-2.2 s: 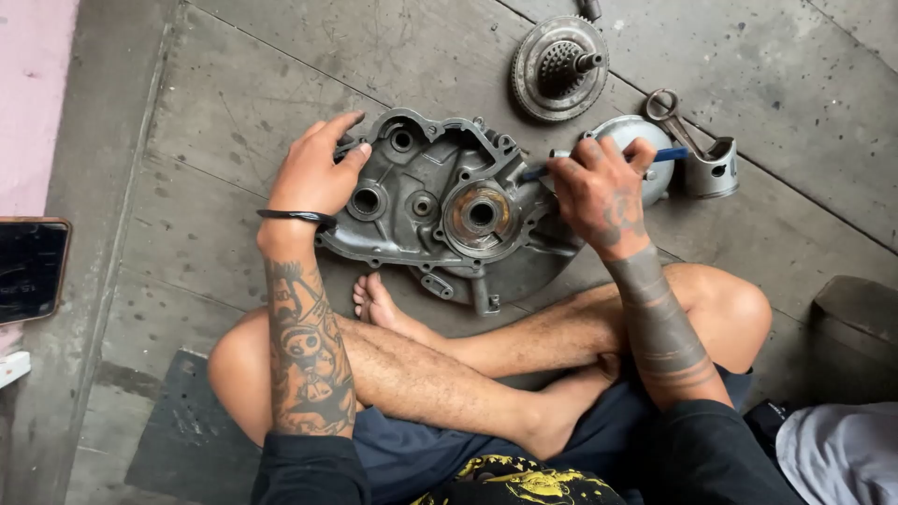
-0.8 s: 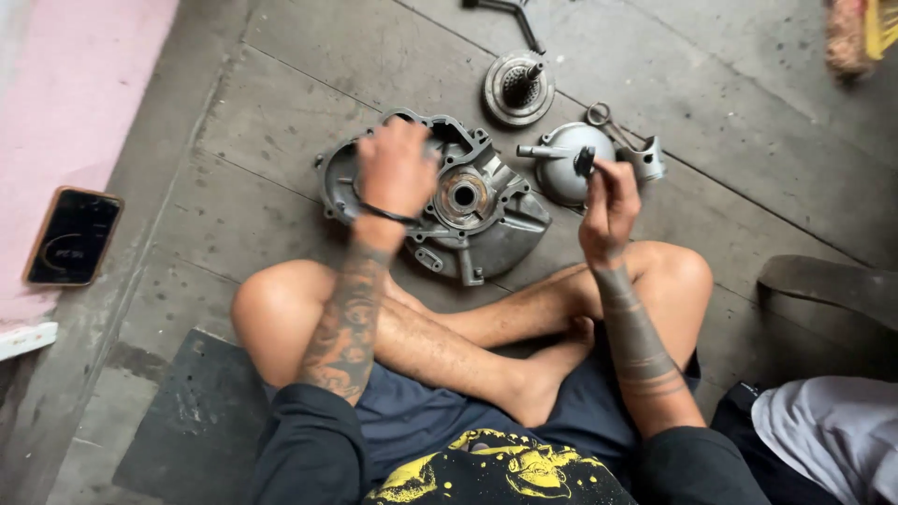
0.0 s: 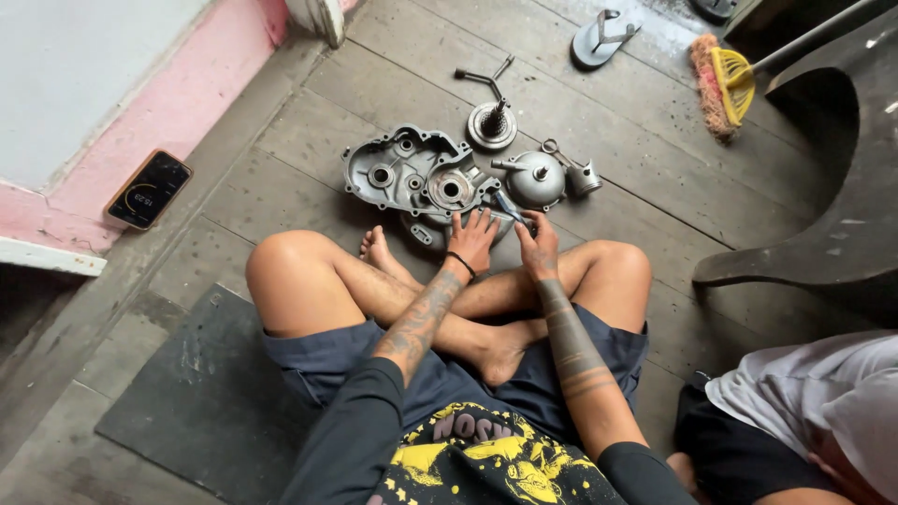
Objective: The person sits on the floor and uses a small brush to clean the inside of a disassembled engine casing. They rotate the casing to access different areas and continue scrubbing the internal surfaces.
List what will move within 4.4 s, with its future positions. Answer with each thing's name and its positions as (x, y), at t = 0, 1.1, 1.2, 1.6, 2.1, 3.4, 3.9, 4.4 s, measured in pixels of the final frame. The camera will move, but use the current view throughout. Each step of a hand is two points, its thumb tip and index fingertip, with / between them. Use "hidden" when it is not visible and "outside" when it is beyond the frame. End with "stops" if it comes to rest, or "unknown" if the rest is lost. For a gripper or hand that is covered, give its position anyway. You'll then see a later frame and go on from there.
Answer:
grey metal engine casing: (428, 187) (411, 148) (412, 144) (408, 133) (411, 129) (428, 115) stops
small blue brush: (515, 212) (511, 183) (510, 177) (513, 152) (516, 137) (499, 155) (497, 147) (468, 153)
left hand: (482, 250)/(497, 217) (452, 201)/(446, 178) (430, 170)/(408, 154) (394, 135)/(354, 143) (382, 140)/(350, 140) (393, 113)/(361, 82) stops
right hand: (517, 225)/(521, 213) (514, 196)/(517, 181) (514, 190)/(517, 175) (519, 165)/(517, 152) (525, 150)/(522, 139) (502, 155)/(499, 153) (501, 150)/(501, 145) (475, 159)/(476, 150)

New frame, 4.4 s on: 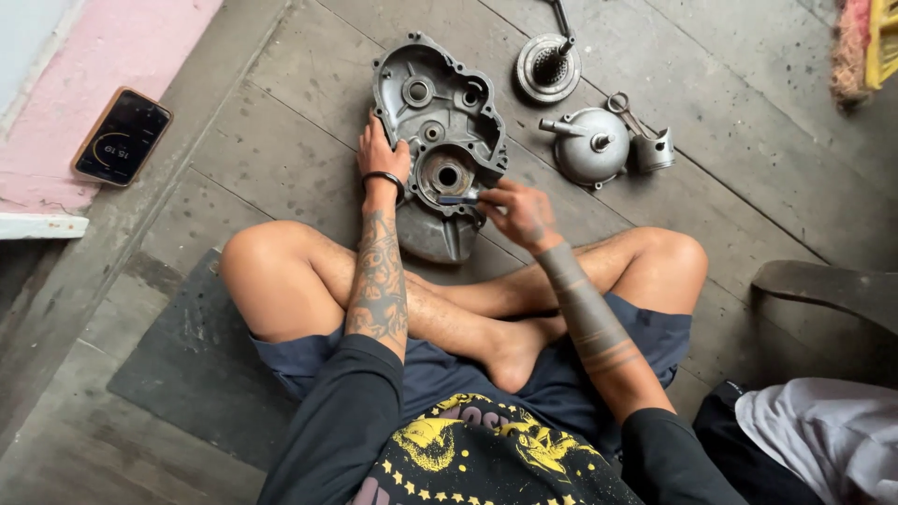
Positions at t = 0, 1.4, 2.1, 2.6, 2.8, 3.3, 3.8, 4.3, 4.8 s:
grey metal engine casing: (439, 147) (432, 158) (434, 159) (417, 155) (423, 153) stops
small blue brush: (474, 201) (462, 182) (461, 191) (534, 202) (511, 201) (519, 198) (513, 198) stops
left hand: (403, 143)/(373, 110) (401, 154)/(369, 127) (403, 154)/(369, 127) (444, 182)/(429, 165) (455, 194)/(431, 166) (454, 191)/(433, 165) (465, 196)/(444, 169) (477, 214)/(456, 182) (420, 208)/(404, 169)
right hand: (481, 207)/(482, 198) (465, 187)/(468, 188) (468, 195)/(471, 192) (544, 213)/(540, 204) (518, 207)/(518, 201) (524, 203)/(523, 197) (519, 204)/(519, 199) (519, 203)/(518, 197) (514, 198)/(515, 193)

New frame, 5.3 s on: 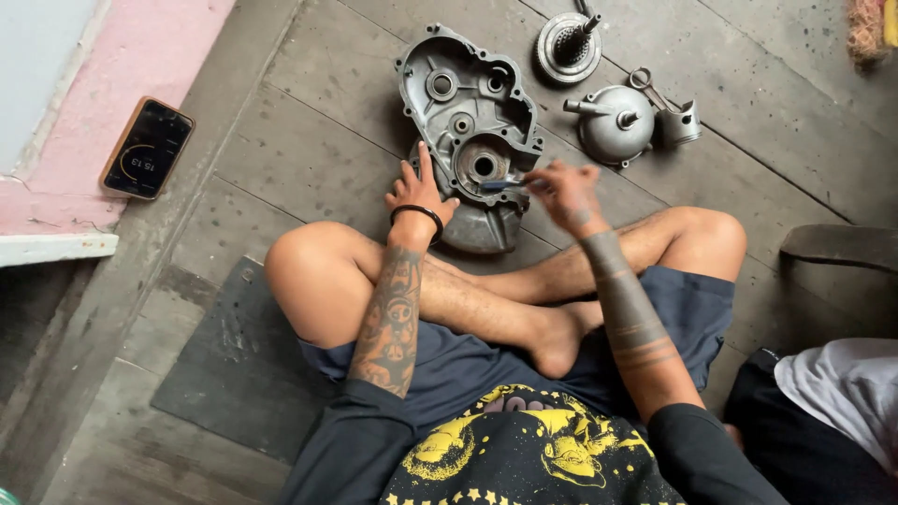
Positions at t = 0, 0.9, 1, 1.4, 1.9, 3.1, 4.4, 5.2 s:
small blue brush: (522, 182) (556, 187) (560, 176) (554, 183) (543, 187) (546, 187) (554, 190) (560, 185)
right hand: (528, 189)/(525, 182) (554, 191)/(553, 185) (559, 179)/(557, 177) (550, 185)/(550, 182) (545, 189)/(547, 184) (549, 185)/(552, 187) (553, 182)/(547, 192) (558, 180)/(566, 186)

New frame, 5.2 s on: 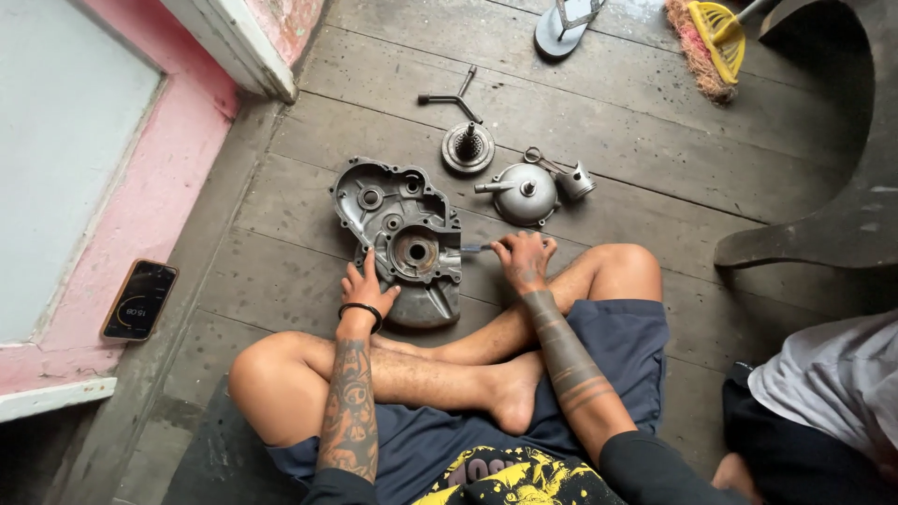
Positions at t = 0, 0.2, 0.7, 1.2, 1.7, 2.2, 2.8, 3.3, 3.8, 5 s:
small blue brush: (494, 247) (501, 246) (496, 240) (489, 232) (501, 222) (496, 226) (494, 228) (490, 223) (499, 222) (493, 228)
right hand: (490, 244)/(500, 247) (493, 250)/(502, 247) (490, 247)/(497, 244) (487, 233)/(493, 231) (496, 218)/(499, 214) (492, 227)/(495, 224) (486, 227)/(490, 224) (483, 225)/(488, 222) (493, 222)/(496, 219) (486, 230)/(490, 224)

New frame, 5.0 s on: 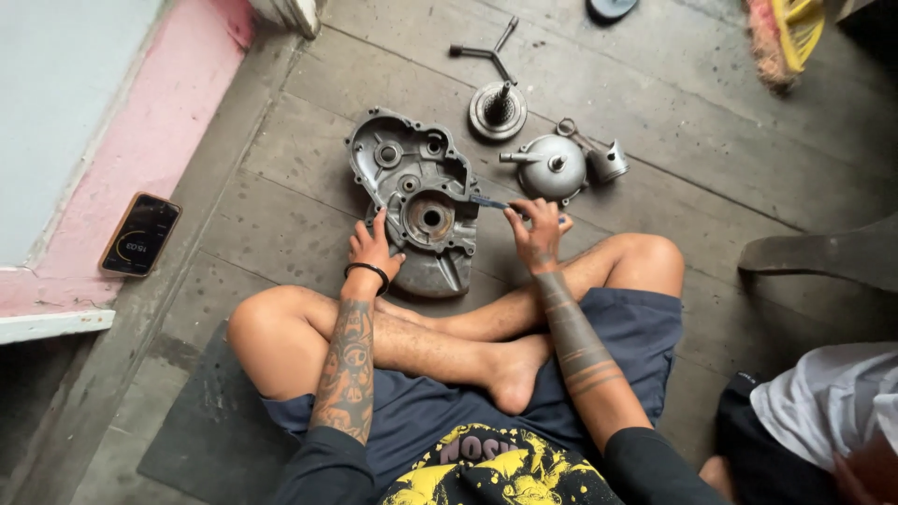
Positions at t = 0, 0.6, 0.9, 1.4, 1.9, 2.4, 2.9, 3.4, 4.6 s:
small blue brush: (511, 208) (510, 211) (494, 221) (482, 230) (488, 218) (490, 214) (495, 210) (494, 209) (488, 218)
right hand: (503, 209)/(508, 203) (502, 213)/(508, 207) (486, 225)/(491, 220) (477, 231)/(481, 228) (482, 221)/(484, 217) (488, 215)/(488, 211) (491, 211)/(492, 207) (491, 212)/(492, 207) (483, 221)/(485, 217)

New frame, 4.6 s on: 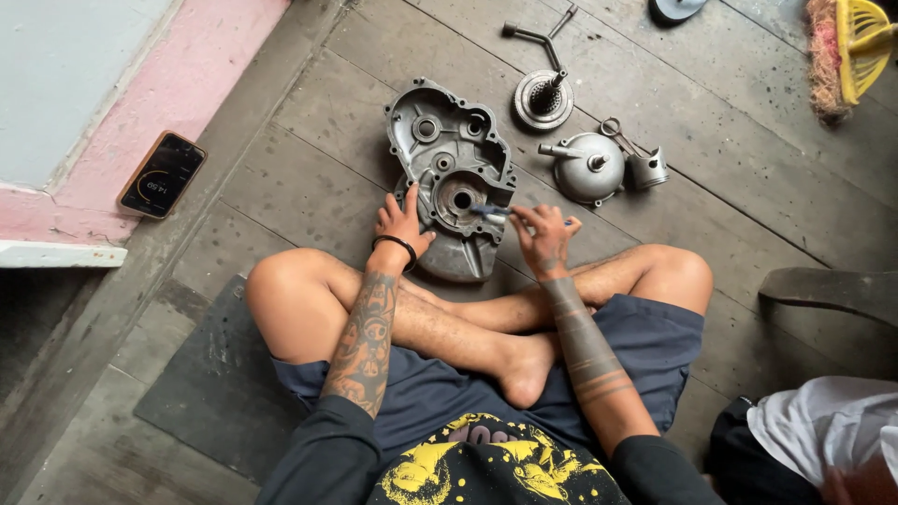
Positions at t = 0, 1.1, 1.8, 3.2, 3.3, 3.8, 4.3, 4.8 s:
small blue brush: (514, 213) (583, 198) (578, 200) (558, 196) (558, 198) (555, 203) (546, 203) (542, 203)
left hand: (433, 235)/(412, 184) (455, 238)/(459, 214) (452, 249)/(458, 221) (451, 233)/(469, 217) (451, 235)/(469, 218) (449, 237)/(469, 215) (449, 235)/(473, 210) (442, 233)/(460, 195)
right hand: (508, 215)/(511, 212) (588, 201)/(580, 195) (580, 198)/(572, 193) (564, 204)/(559, 201) (563, 204)/(558, 202) (561, 210)/(555, 206) (553, 210)/(551, 208) (550, 211)/(548, 209)

